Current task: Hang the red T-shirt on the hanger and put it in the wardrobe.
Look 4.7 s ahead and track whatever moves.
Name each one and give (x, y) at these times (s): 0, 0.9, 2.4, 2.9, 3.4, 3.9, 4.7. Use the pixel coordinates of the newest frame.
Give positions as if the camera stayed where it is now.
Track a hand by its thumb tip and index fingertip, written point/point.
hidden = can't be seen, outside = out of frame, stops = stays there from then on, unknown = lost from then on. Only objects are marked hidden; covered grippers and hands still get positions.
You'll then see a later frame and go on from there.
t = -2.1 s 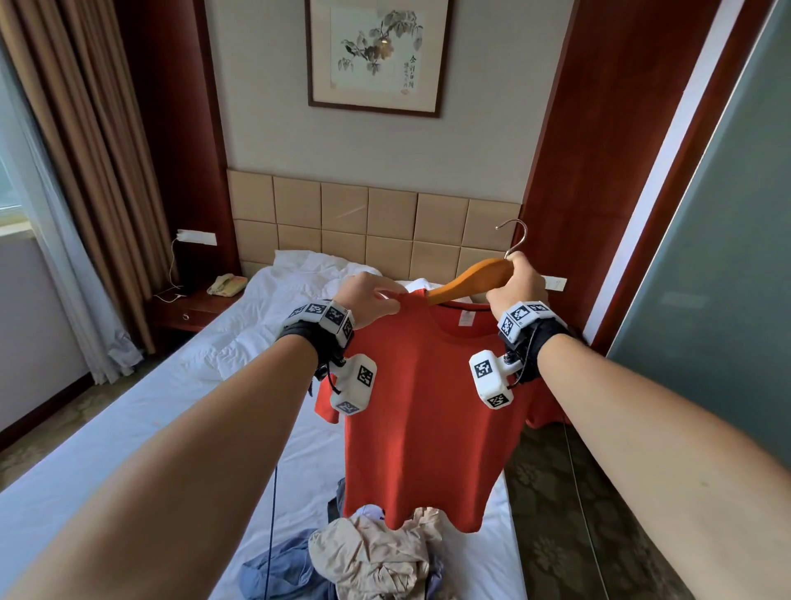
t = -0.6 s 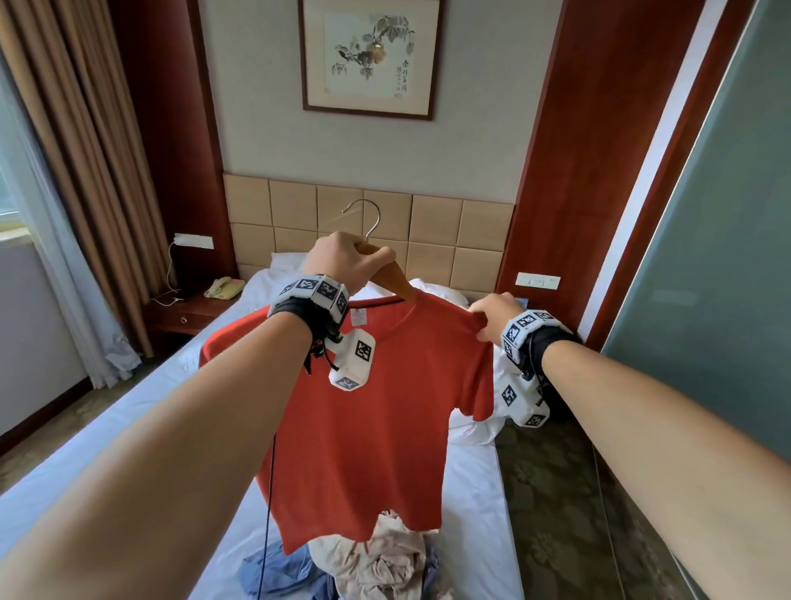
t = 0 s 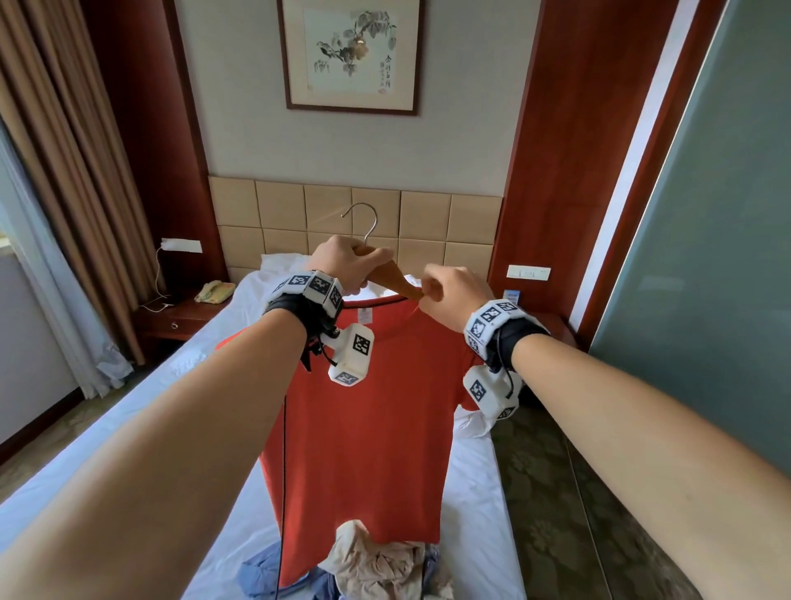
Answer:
red T-shirt: (365, 427) (379, 438) outside hidden hidden hidden hidden
wooden hanger: (367, 256) (385, 263) hidden hidden hidden hidden hidden
left hand: (393, 247)/(375, 267) (407, 267)/(390, 272) unknown
right hand: (428, 300)/(431, 294) (390, 306)/(392, 287) unknown

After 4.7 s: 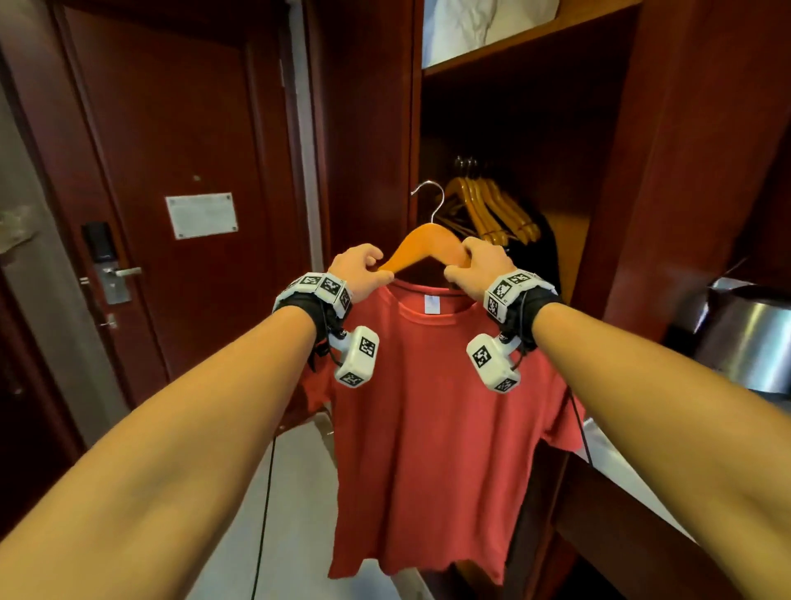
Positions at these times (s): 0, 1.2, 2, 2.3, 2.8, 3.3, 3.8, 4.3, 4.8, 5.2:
red T-shirt: (433, 427) (546, 344) (550, 338) (554, 334) (542, 299) (521, 282) (505, 287) (503, 290) (497, 286) (497, 286)
wooden hanger: (430, 239) (545, 227) (559, 230) (555, 228) (540, 201) (523, 179) (508, 176) (509, 189) hidden hidden
bunch of wooden hangers: (488, 210) (457, 189) (480, 199) (478, 197) (477, 192) (496, 232) (494, 232) stops
left hand: (392, 275)/(384, 258) (503, 208)/(503, 208) (544, 228)/(545, 226) (543, 227)/(537, 226) (521, 210)/(515, 210) (506, 179)/(501, 175) (496, 183)/(493, 179) (493, 188)/(494, 180) (494, 195)/(501, 188) (491, 198)/(497, 190)
right hand: (443, 276)/(455, 267) (546, 245)/(558, 242) (558, 245)/(568, 240) (556, 241)/(567, 238) (541, 215)/(555, 209) (528, 189)/(537, 179) (502, 182)/(514, 175) (511, 203)/(522, 187) (496, 200)/(505, 202) (509, 213)/(515, 210)

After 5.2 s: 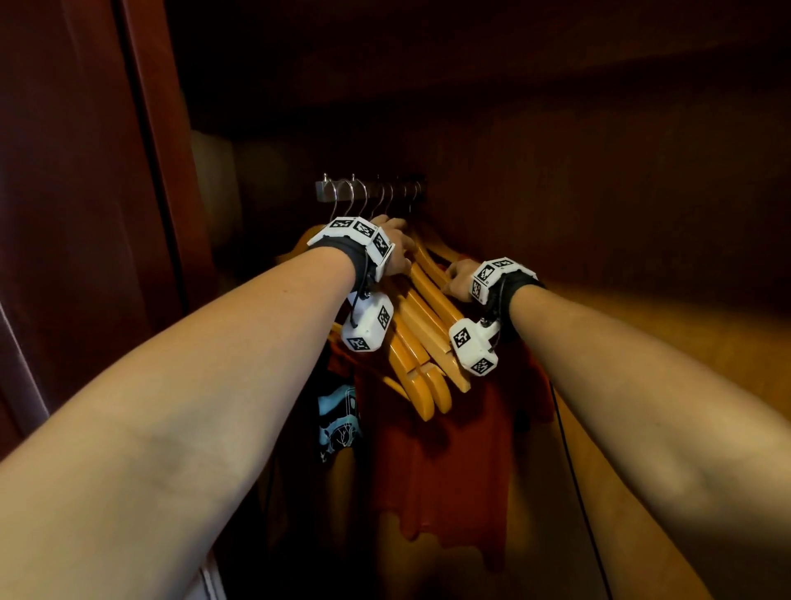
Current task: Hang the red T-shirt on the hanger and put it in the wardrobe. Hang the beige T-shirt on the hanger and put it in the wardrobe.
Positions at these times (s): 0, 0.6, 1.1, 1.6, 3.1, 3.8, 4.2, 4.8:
wooden hanger with crossbar: (429, 238) (423, 213) (450, 197) (465, 196) hidden hidden hidden hidden
bunch of wooden hangers: (414, 328) (421, 325) (410, 299) (327, 257) hidden hidden hidden hidden
left hand: (408, 265)/(413, 245) (413, 263)/(413, 243) (449, 234)/(448, 234) (498, 247)/(499, 253) unknown
right hand: (442, 289)/(448, 280) (465, 250)/(482, 246) (505, 236)/(535, 228) (553, 266)/(597, 278) unknown

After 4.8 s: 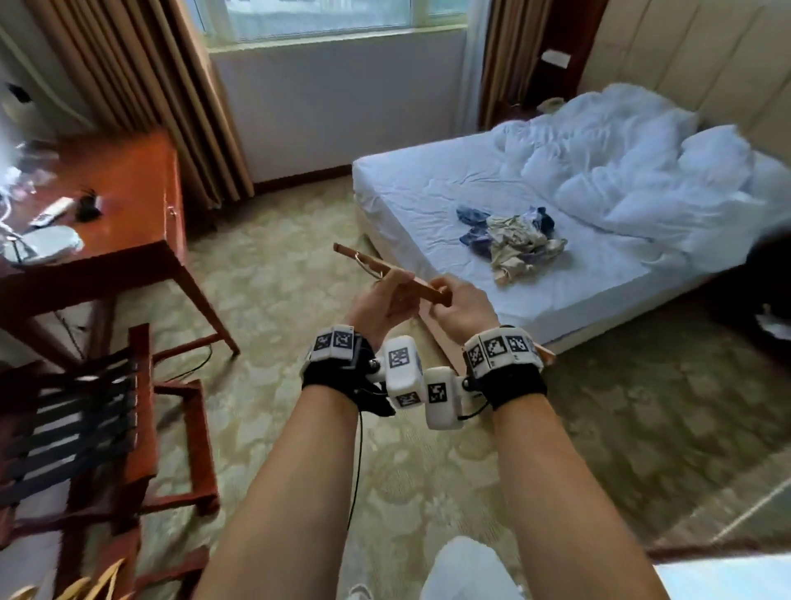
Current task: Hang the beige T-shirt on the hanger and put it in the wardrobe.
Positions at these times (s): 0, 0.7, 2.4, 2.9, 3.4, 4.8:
wooden hanger with crossbar: (414, 285) (508, 165) (540, 222) (542, 191) (581, 126) (597, 35)
beige T-shirt: (517, 242) (517, 242) (508, 233) (517, 203) (540, 159) (544, 111)
left hand: (410, 278)/(415, 284) (509, 158)/(512, 168) (505, 226)/(499, 234) (529, 180)/(532, 179) (539, 107)/(542, 108) (575, 28)/(576, 24)
right hand: (431, 309)/(422, 292) (507, 178)/(510, 170) (532, 228)/(535, 228) (530, 193)/(536, 195) (569, 134)/(572, 133) (580, 60)/(581, 55)

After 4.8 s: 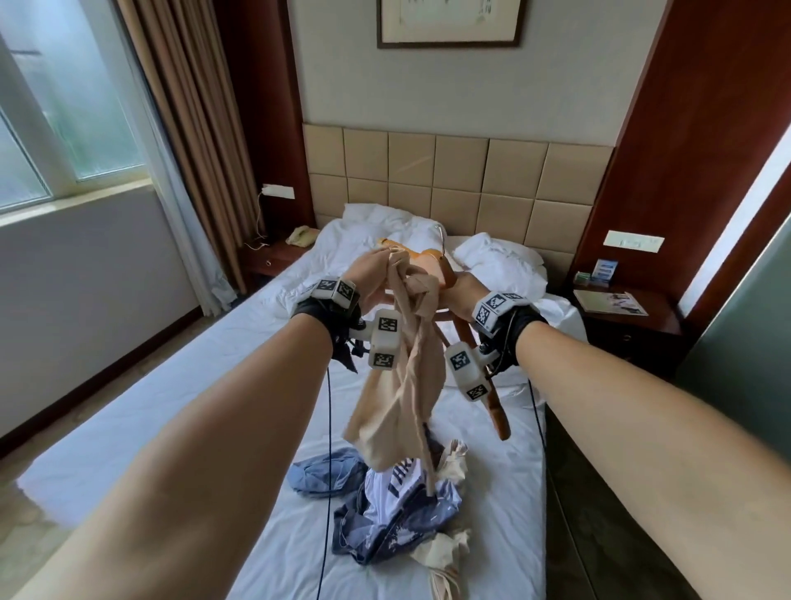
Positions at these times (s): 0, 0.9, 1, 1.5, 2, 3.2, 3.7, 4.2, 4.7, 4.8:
wooden hanger with crossbar: (439, 266) (439, 234) (438, 233) (420, 260) (399, 222) (426, 213) (430, 220) (425, 223) (432, 203) (434, 201)
beige T-shirt: (402, 377) (433, 377) (435, 375) (394, 359) (391, 362) (395, 363) (416, 372) (397, 361) (407, 349) (414, 350)
left hand: (403, 265)/(408, 266) (422, 271)/(419, 285) (423, 269)/(418, 280) (373, 260)/(394, 247) (388, 283)/(382, 278) (367, 249)/(378, 263) (412, 262)/(414, 268) (403, 245)/(418, 253) (391, 266)/(393, 265) (396, 285)/(395, 284)
right hand: (430, 303)/(429, 298) (428, 260)/(434, 264) (426, 262)/(433, 265) (411, 295)/(408, 288) (387, 258)/(399, 258) (409, 256)/(411, 247) (428, 260)/(430, 254) (400, 250)/(414, 260) (426, 244)/(430, 240) (426, 244)/(430, 237)

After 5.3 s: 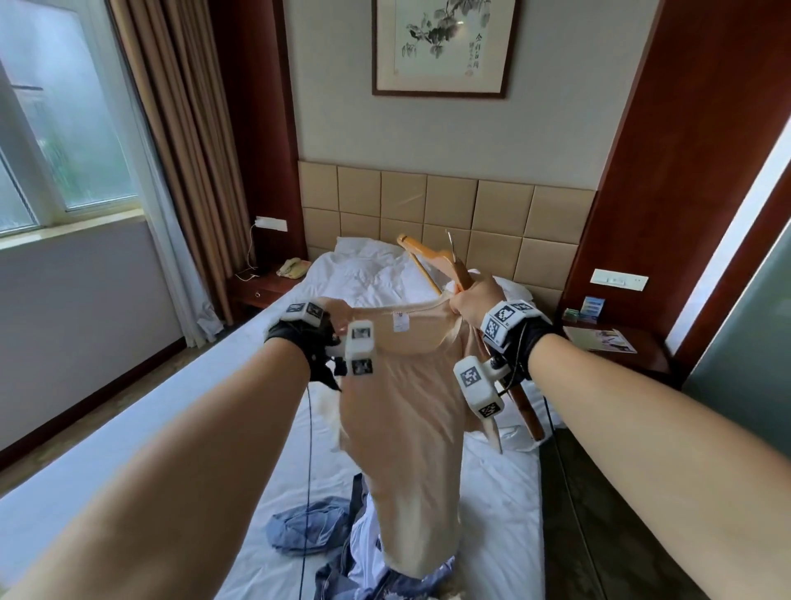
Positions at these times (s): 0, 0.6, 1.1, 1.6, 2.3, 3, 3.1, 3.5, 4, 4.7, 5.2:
wooden hanger with crossbar: (452, 266) (458, 291) (466, 285) (467, 287) (447, 290) (420, 293) (424, 296) (421, 292) (423, 300) (406, 297) (402, 300)
beige T-shirt: (405, 421) (403, 399) (358, 431) (315, 420) (336, 435) (395, 397) (394, 404) (383, 411) (386, 436) (373, 413) (367, 410)
left hand: (351, 316)/(352, 317) (370, 290)/(366, 295) (351, 296)/(354, 300) (327, 286)/(338, 293) (341, 291)/(354, 296) (414, 270)/(421, 266) (430, 270)/(431, 261) (459, 261)/(439, 302) (459, 280)/(445, 304) (437, 291)/(406, 300) (429, 295)/(400, 299)
right hand: (452, 300)/(452, 302) (443, 308)/(451, 313) (472, 261)/(474, 308) (478, 265)/(476, 308) (455, 265)/(458, 310) (422, 276)/(426, 306) (421, 275)/(430, 309) (421, 278)/(425, 308) (412, 309)/(418, 313) (461, 342)/(466, 343) (462, 357)/(482, 367)

